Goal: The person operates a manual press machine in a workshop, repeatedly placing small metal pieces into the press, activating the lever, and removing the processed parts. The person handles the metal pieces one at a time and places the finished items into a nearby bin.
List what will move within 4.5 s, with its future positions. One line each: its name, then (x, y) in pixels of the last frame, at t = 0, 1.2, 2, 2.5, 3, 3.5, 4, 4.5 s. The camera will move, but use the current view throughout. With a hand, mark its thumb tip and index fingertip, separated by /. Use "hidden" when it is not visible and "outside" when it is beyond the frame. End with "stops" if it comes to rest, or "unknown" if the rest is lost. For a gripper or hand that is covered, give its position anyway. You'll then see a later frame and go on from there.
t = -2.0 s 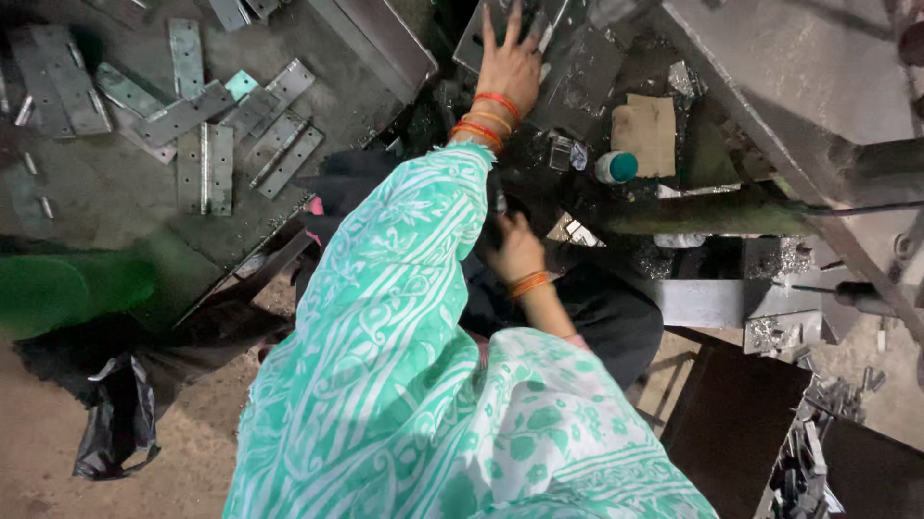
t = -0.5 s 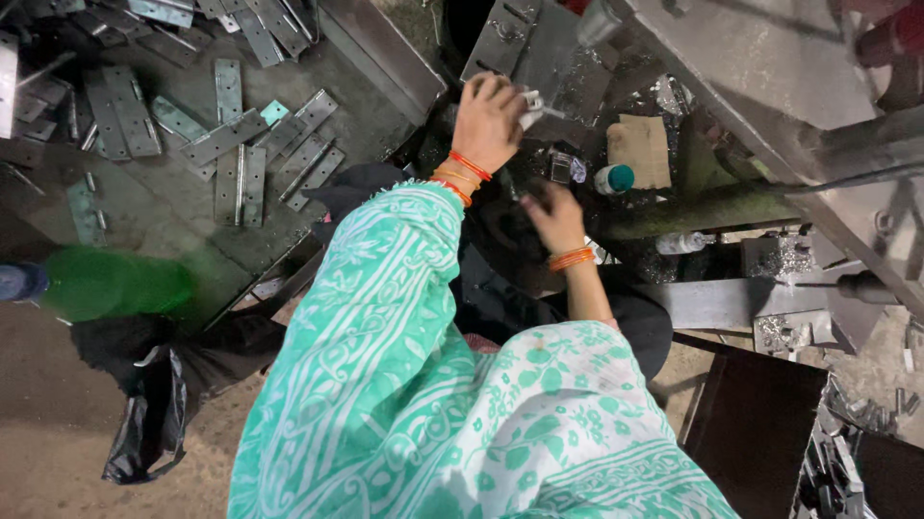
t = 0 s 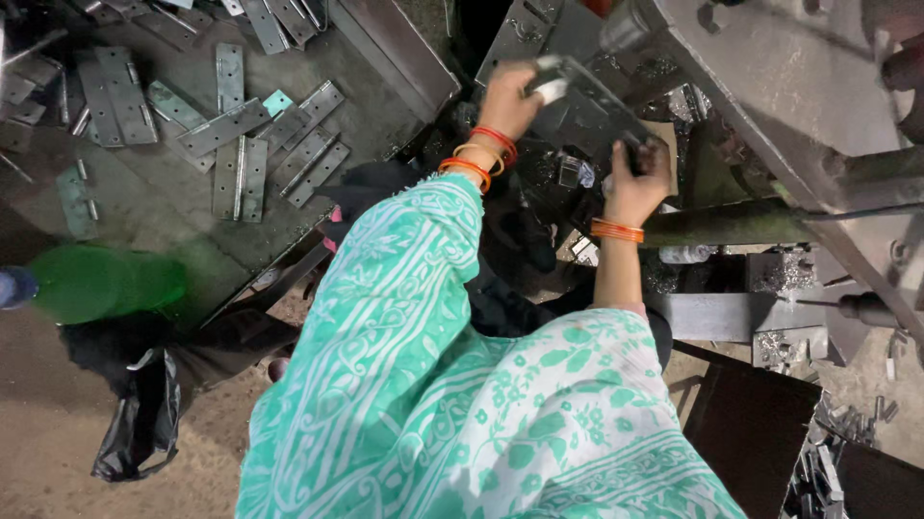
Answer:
steel butt hinge: (595, 104) (549, 84) (555, 71) (557, 66) (570, 56) (562, 58) (562, 62) hidden
black-knobbed machine lever: (528, 219) (521, 219) (521, 218) (510, 239) (506, 244) (525, 218) (507, 240) (530, 204)
left hand: (545, 94)/(545, 67) (536, 120)/(532, 101) (541, 107)/(533, 95) (543, 100)/(542, 78) (559, 89)/(554, 79) (561, 94)/(554, 63) (560, 90)/(555, 67) (352, 128)/(341, 112)
right hand: (606, 144)/(621, 137) (510, 240)/(524, 206) (507, 239)/(520, 210) (489, 255)/(502, 230) (484, 260)/(497, 230) (512, 234)/(523, 210) (487, 260)/(494, 236) (522, 221)/(527, 203)

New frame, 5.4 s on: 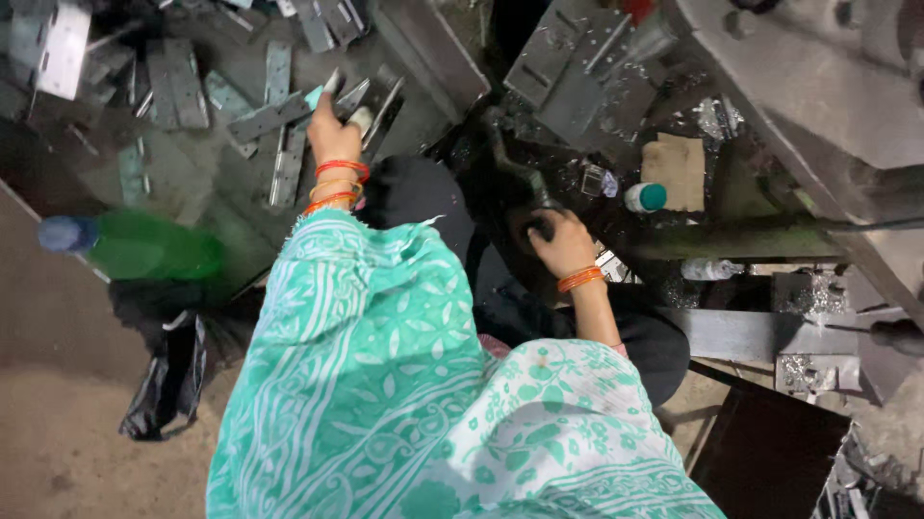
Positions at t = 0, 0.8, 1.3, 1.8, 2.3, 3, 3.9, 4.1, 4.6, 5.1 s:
steel butt hinge: (378, 115) (566, 108) (579, 93) (577, 94) (588, 75) (590, 69) (596, 57) (598, 53) (600, 55) (590, 67)
black-knobbed machine lever: (541, 213) (539, 220) (535, 229) (527, 239) (524, 239) (520, 240) (528, 238) (537, 224) (521, 243) (536, 222)
left hand: (371, 102)/(336, 67) (543, 154)/(544, 128) (548, 141)/(554, 116) (556, 132)/(565, 104) (571, 110)/(574, 90) (581, 102)/(579, 84) (578, 95)/(582, 73) (580, 90)/(587, 65) (580, 83)/(596, 50) (568, 110)/(572, 88)
right hand: (531, 232)/(537, 213) (524, 242)/(535, 223) (515, 251)/(526, 229) (505, 257)/(517, 231) (500, 257)/(511, 236) (507, 250)/(513, 229) (506, 251)/(514, 235) (516, 240)/(526, 218) (494, 256)/(504, 230) (517, 241)/(524, 224)

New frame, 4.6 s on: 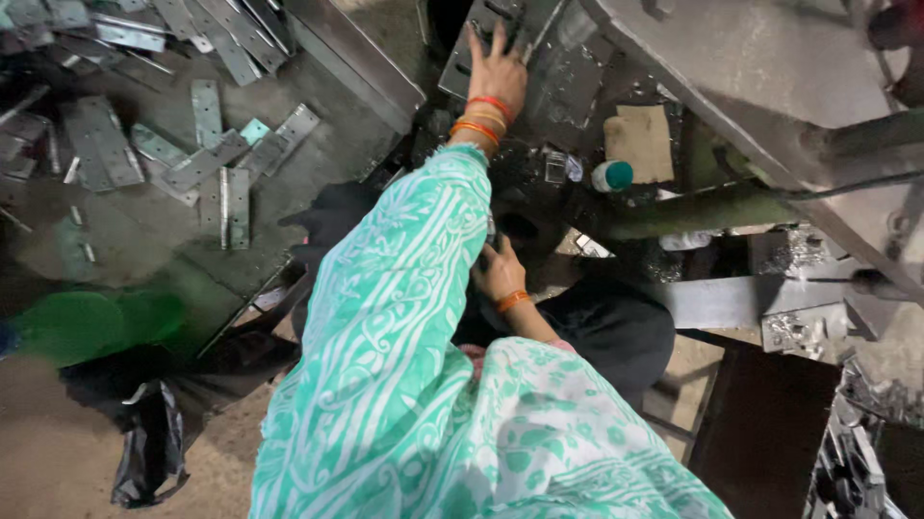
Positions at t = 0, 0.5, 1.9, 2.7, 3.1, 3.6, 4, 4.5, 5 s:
steel butt hinge: (540, 35) (533, 49) (533, 119) (525, 84) (523, 82) (524, 81) (528, 62) (529, 59) (539, 48)
black-knobbed machine lever: (489, 242) (501, 219) (505, 231) (504, 237) (508, 225) (492, 244) (507, 217) (501, 237) (494, 242)
left hand: (522, 69)/(533, 32) (515, 99)/(516, 75) (495, 104)/(504, 53) (513, 134)/(514, 97) (512, 133)/(516, 90) (515, 130)/(511, 95) (522, 109)/(518, 77) (519, 98)/(518, 77) (523, 89)/(529, 63)
right hand: (466, 259)/(472, 231) (486, 241)/(491, 222) (556, 159)/(563, 128) (493, 262)/(500, 236) (495, 248)/(504, 229) (477, 262)/(479, 244) (496, 241)/(506, 219) (484, 254)/(491, 231) (477, 259)/(481, 239)

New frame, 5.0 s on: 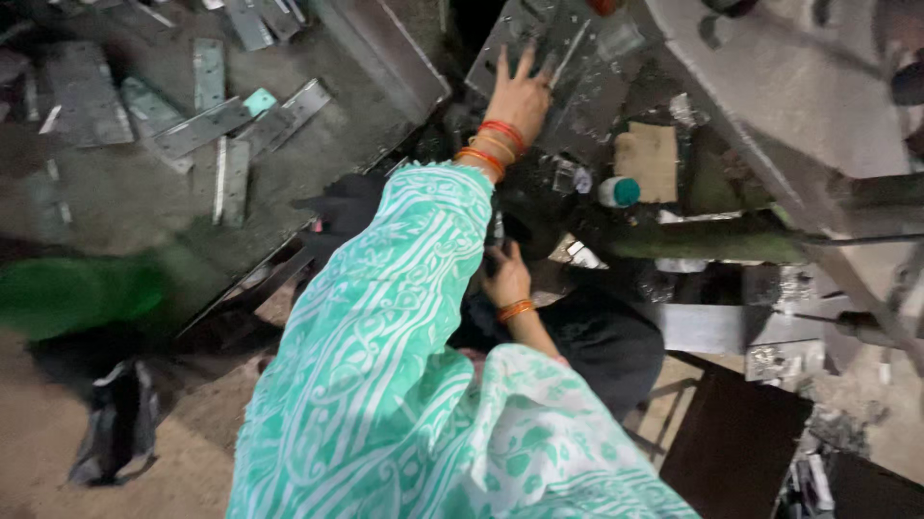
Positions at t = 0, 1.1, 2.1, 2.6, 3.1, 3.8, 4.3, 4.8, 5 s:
steel butt hinge: (566, 55) (397, 13) hidden hidden hidden hidden hidden hidden hidden
steel butt hinge: (221, 182) (221, 182) (259, 169) (498, 60) (529, 105) (540, 88) (548, 74) (562, 58) (561, 63)
black-knobbed machine lever: (495, 245) (497, 237) (506, 205) (496, 209) (503, 221) (502, 235) (491, 247) (511, 224) (493, 249)
left hand: (544, 94)/(553, 69) (394, 24)/outside (266, 167)/(200, 134) (493, 96)/(488, 54) (514, 157)/(515, 110) (523, 134)/(522, 105) (532, 115)/(533, 93) (547, 95)/(551, 74) (547, 97)/(548, 83)
right hand: (475, 261)/(482, 241) (479, 251)/(485, 229) (494, 226)/(502, 209) (484, 235)/(493, 213) (487, 245)/(499, 221) (486, 250)/(495, 232) (471, 262)/(476, 245) (495, 245)/(510, 220) (476, 267)/(486, 239)

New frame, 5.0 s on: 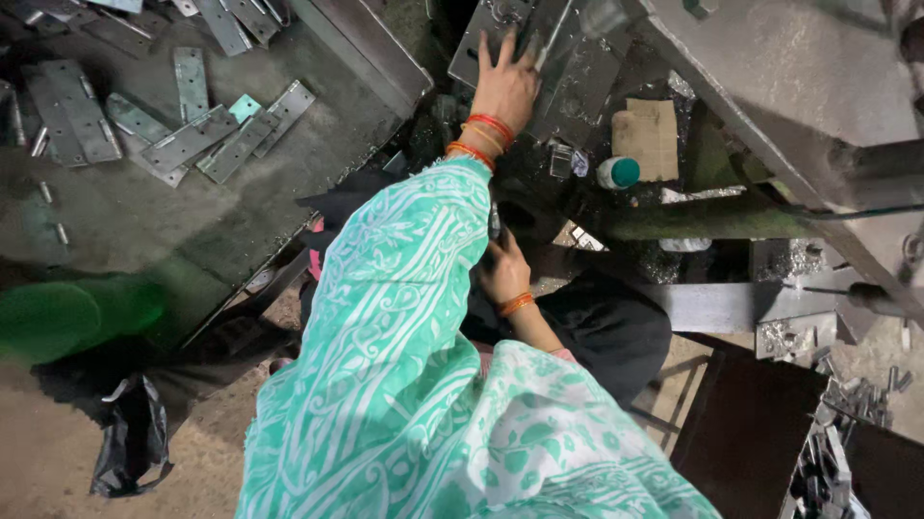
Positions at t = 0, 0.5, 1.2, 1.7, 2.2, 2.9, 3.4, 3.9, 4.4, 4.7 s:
steel butt hinge: (550, 40) (547, 38) (551, 27) (550, 28) (553, 32) (536, 57) (525, 80) (528, 118) (532, 99) (522, 79)
black-knobbed machine lever: (492, 238) (511, 208) (508, 218) (504, 226) (492, 237) (505, 214) stops
left hand: (539, 77)/(538, 62) (545, 84)/(542, 41) (547, 67)/(541, 34) (545, 72)/(543, 30) (542, 73)/(540, 45) (518, 123)/(508, 106) (508, 126)/(504, 107) (515, 124)/(514, 109) (502, 81)/(507, 37) (511, 140)/(516, 92)
right hand: (477, 257)/(486, 228) (498, 231)/(506, 204) (492, 244)/(499, 220) (490, 249)/(498, 224) (475, 256)/(480, 232) (489, 233)/(494, 211) (489, 231)/(498, 211) (543, 186)/(562, 158) (551, 150)/(558, 123) (518, 182)/(526, 156)

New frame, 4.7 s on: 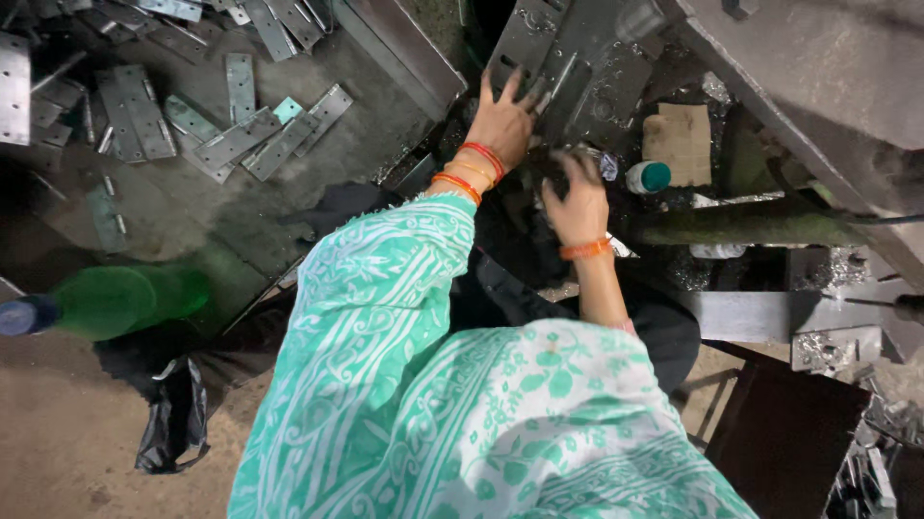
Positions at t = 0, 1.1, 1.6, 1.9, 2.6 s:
steel butt hinge: (554, 84) (565, 73) (572, 55) (573, 57) (579, 47)
black-knobbed machine lever: (540, 213) (522, 238) (539, 213) (520, 240) (529, 236)
left hand: (541, 144)/(548, 97) (545, 129)/(540, 102) (559, 100)/(560, 68) (558, 97)/(556, 71) (568, 81)/(566, 65)
right hand: (547, 185)/(556, 160) (504, 255)/(507, 240) (526, 231)/(540, 208) (503, 256)/(507, 240) (515, 255)/(521, 234)

